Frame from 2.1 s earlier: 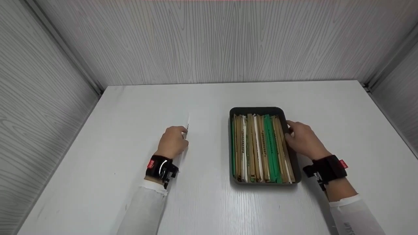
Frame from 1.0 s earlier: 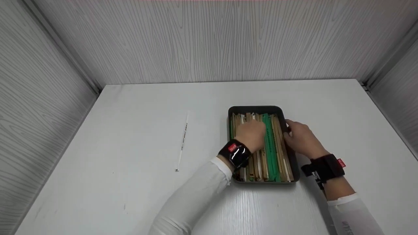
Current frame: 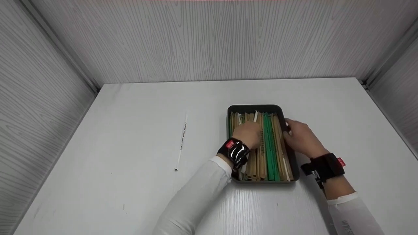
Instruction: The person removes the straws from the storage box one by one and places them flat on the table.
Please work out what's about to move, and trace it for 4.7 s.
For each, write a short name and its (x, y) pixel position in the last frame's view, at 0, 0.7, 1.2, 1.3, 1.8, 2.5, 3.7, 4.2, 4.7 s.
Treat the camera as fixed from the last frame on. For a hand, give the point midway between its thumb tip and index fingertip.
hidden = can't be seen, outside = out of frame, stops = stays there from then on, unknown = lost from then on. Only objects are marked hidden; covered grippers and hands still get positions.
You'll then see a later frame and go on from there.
white paper-wrapped straw: (250, 143) (238, 114) (195, 125) (193, 130) (186, 137) stops
brown paper-wrapped straw: hidden hidden hidden hidden hidden (252, 151) (252, 151) (252, 152) (250, 139)
left hand: (252, 138) (236, 114) (192, 115) (190, 119) (186, 130) (185, 136) (247, 131) (249, 135) (248, 136)

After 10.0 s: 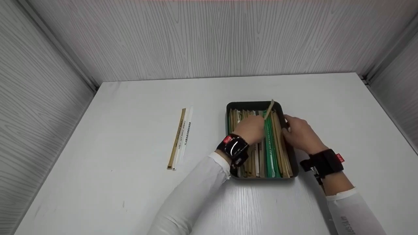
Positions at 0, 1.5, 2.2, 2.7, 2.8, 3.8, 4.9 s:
brown paper-wrapped straw: (259, 129) (195, 132) (190, 136) (194, 113) stops
left hand: (257, 131) (192, 129) (190, 128) (194, 125) (200, 121) (261, 139) (259, 140)

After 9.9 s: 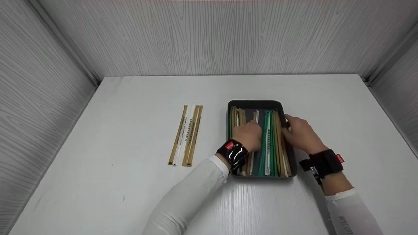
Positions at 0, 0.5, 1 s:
brown paper-wrapped straw: (250, 142) (256, 136) (243, 113)
left hand: (252, 137) (254, 133) (241, 108)

